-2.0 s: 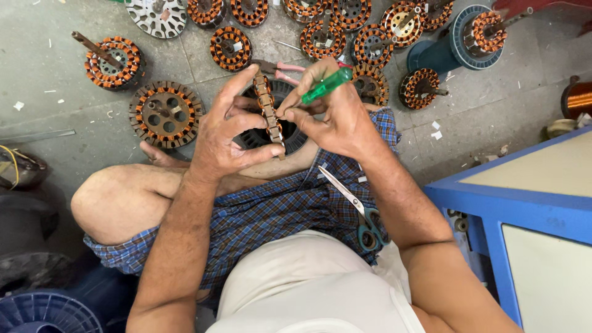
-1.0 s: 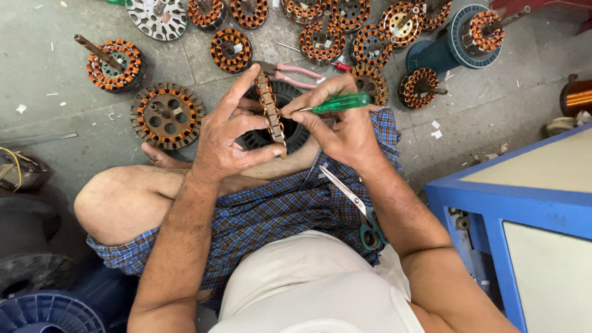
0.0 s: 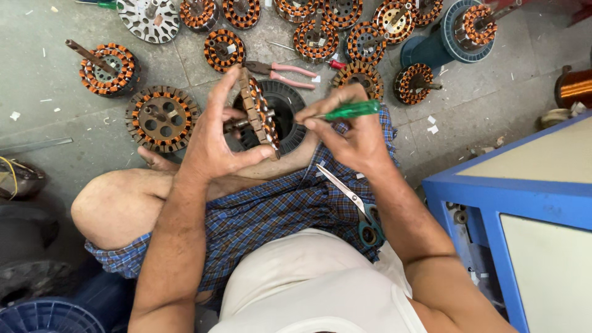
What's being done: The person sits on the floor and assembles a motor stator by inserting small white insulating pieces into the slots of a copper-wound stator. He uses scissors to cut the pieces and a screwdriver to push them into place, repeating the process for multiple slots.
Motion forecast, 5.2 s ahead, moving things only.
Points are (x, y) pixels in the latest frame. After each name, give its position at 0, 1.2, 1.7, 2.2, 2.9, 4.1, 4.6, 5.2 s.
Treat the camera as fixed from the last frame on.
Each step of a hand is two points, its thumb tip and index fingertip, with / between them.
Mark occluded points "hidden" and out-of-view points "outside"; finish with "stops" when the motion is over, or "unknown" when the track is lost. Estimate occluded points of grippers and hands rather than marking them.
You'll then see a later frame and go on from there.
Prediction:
green-handled screwdriver: (339, 114) (311, 205) stops
teal-handled scissors: (355, 201) (355, 201) (355, 201) (355, 201) (355, 201) (360, 201) (358, 193) (344, 192)
small white insulating piece: hidden hidden (370, 159) (365, 158) (332, 197) (332, 176) (333, 159) (330, 157)
left hand: (271, 155)/(234, 71) (255, 155)/(214, 75) (243, 142)/(238, 137) (339, 202)/(340, 193) (329, 201)/(328, 195) (331, 180)/(333, 172) (330, 165)/(332, 153) (326, 161)/(328, 152)
right hand: (309, 118)/(327, 107) (386, 167)/(386, 159) (367, 167)/(378, 158) (365, 165)/(376, 162) (337, 203)/(337, 191) (373, 234)/(371, 210) (359, 244)/(361, 192) (345, 246)/(347, 194)

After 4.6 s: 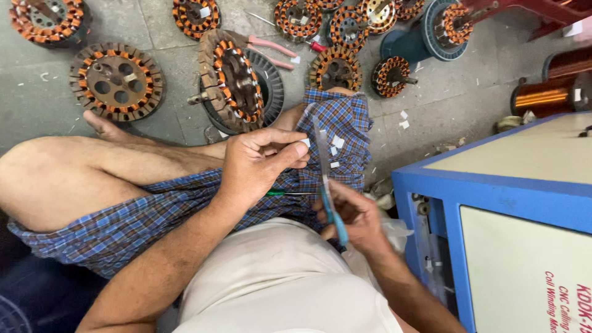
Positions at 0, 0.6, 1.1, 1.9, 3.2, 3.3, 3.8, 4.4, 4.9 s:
copper-wound stator with shaft: (232, 81) (232, 81) (232, 81) (232, 81) (233, 64) (233, 63) (232, 64) (237, 68) (239, 69)
teal-handled scissors: (326, 180) (312, 178) (311, 177) (317, 180) stops
small white insulating piece: (305, 142) (303, 139) (302, 140) (290, 154) (245, 90) (243, 88) stops
left hand: (301, 149)/(305, 136) (299, 143)/(301, 134) (299, 144)/(301, 133) (280, 156)/(282, 149) (250, 131)/(225, 7) (249, 130)/(223, 7) (250, 130)/(223, 5) (246, 131)/(226, 4) (245, 128)/(225, 5)
right hand: (322, 231)/(329, 180) (308, 233)/(315, 181) (308, 226)/(315, 183) (308, 178)/(303, 149) (253, 99)/(248, 84) (252, 99)/(248, 84) (251, 95)/(246, 81) stops

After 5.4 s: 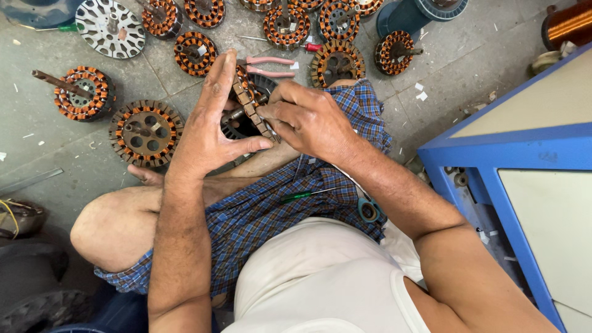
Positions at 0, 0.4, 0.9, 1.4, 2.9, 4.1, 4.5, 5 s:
copper-wound stator with shaft: (253, 102) (251, 103) (250, 105) (244, 108) (247, 115) (254, 112) stops
green-handled screwdriver: (311, 193) (311, 193) (311, 193) (311, 193) (311, 193) (325, 144) (321, 120) (296, 135)
left hand: (273, 152)/(230, 55) (274, 151)/(229, 55) (271, 152)/(224, 62) (265, 156)/(213, 69) (242, 140)/(236, 132) (284, 155)/(229, 68) (259, 153)/(233, 73) (256, 137)/(240, 78)
right hand: (272, 123)/(262, 111) (272, 127)/(260, 113) (265, 126)/(258, 117) (258, 130)/(252, 125) (254, 132)/(247, 109) (324, 161)/(325, 156) (295, 130)/(311, 113) (272, 133)/(284, 122)

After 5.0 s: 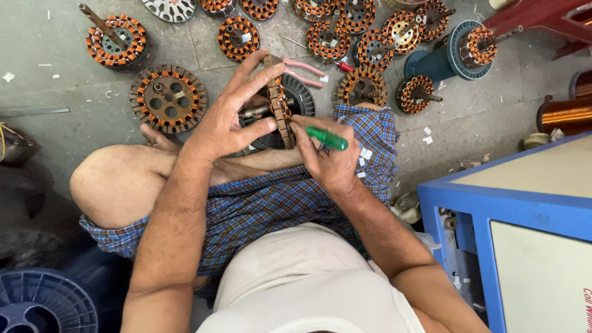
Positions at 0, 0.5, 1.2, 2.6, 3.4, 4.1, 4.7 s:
green-handled screwdriver: (319, 134) (332, 133) (341, 126) (323, 125) (312, 203) stops
small white insulating piece: hidden hidden hidden hidden (367, 169) (367, 176) (336, 182)
left hand: (277, 127)/(281, 67) (271, 125)/(276, 73) (269, 131)/(274, 74) (257, 124)/(263, 70) (255, 113)/(246, 65) (289, 139)/(292, 129) (333, 186)/(335, 184)
right hand: (294, 127)/(309, 119) (303, 129)/(330, 121) (307, 126)/(333, 116) (317, 148)/(320, 127) (373, 175)/(374, 167) (366, 182)/(373, 174) (343, 187)/(341, 182)

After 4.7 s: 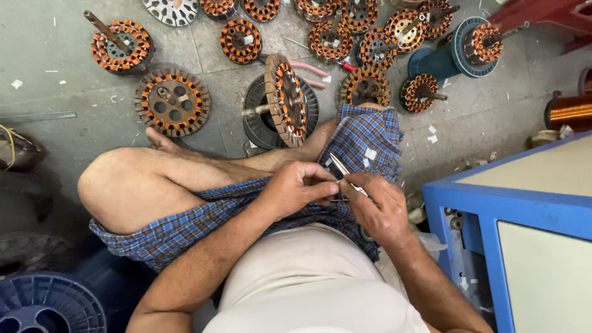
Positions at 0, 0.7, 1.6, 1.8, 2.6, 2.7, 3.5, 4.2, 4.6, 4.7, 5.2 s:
teal-handled scissors: (357, 189) (357, 189) (365, 196) (348, 195) (348, 197) (347, 197) (350, 204) stops
small white insulating piece: (339, 182) (335, 185) (334, 153) (334, 151) (335, 153) (334, 151) (319, 170) (295, 117) (302, 112) stops
left hand: (336, 186)/(337, 184) (336, 193)/(338, 183) (330, 158)/(333, 149) (330, 155)/(332, 147) (331, 156)/(332, 148) (331, 156)/(332, 148) (315, 166)/(316, 162) (298, 151)/(270, 47) (302, 151)/(283, 46) stops
right hand: (345, 187)/(344, 182) (343, 190)/(345, 183) (356, 243)/(359, 192) (346, 241)/(348, 194) (336, 245)/(345, 192) (337, 243)/(346, 191) (322, 180)/(321, 163) (301, 125)/(302, 116) (307, 119)/(310, 110) (307, 118)/(309, 109) (306, 122)/(306, 113)

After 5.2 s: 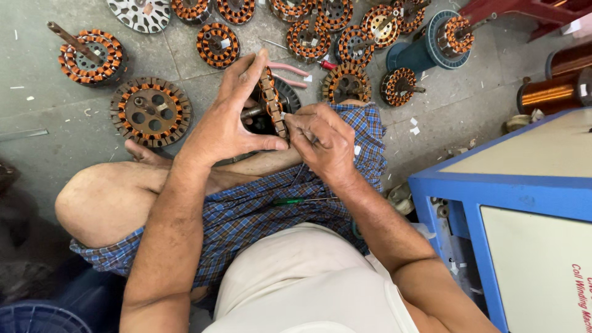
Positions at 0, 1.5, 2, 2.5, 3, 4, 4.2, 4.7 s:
copper-wound stator with shaft: (273, 102) (261, 104) (259, 104) (252, 104) (248, 107) (258, 112) (253, 105) (258, 98)
green-handled screwdriver: (304, 200) (304, 200) (304, 200) (304, 200) (304, 200) (303, 210) (298, 208) (326, 140)
small white insulating piece: (284, 116) (264, 122) (259, 119) (249, 124) hidden hidden hidden hidden
left hand: (286, 153)/(263, 51) (268, 154)/(244, 57) (257, 153)/(229, 66) (238, 126)/(236, 122) (236, 128)/(236, 121) (254, 150)/(228, 69) (271, 157)/(225, 53) (293, 145)/(228, 63)
right hand: (291, 124)/(291, 115) (272, 128)/(269, 119) (268, 120)/(263, 115) (257, 123)/(251, 117) (256, 121)/(253, 118) (315, 212)/(309, 205) (312, 206)/(304, 200) (311, 158)/(319, 141)

